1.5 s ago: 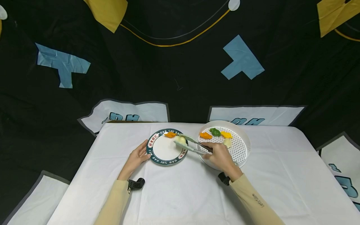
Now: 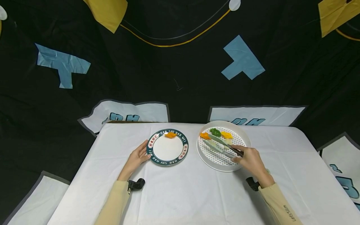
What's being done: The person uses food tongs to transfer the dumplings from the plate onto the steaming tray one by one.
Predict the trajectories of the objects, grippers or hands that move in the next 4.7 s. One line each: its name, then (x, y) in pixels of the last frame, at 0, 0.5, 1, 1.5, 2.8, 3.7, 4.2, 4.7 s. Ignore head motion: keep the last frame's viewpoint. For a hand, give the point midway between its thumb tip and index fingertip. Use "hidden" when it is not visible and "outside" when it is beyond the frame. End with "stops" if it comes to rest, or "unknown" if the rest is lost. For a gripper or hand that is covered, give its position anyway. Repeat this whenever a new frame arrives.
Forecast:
green-tipped food tongs: (222, 148) (215, 144) (194, 145) (184, 141) (180, 140) (210, 143) (231, 149) (237, 155)
orange dumpling: (170, 135) (170, 135) (170, 135) (170, 135) (168, 136) (196, 136) (218, 141) (224, 146)
right hand: (227, 152) (218, 150) (197, 149) (187, 144) (186, 143) (215, 148) (235, 154) (241, 159)

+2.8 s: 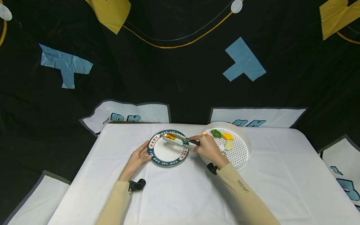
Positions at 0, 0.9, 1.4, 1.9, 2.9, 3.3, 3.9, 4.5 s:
green-tipped food tongs: (181, 141) (211, 144) (232, 150) (238, 156) (207, 154) (191, 157) (185, 160) (184, 161)
orange dumpling: (169, 137) (197, 137) (219, 142) (225, 147) (220, 149) stops
right hand: (187, 144) (216, 149) (236, 155) (242, 160) (212, 157) (194, 161) (189, 164) (189, 165)

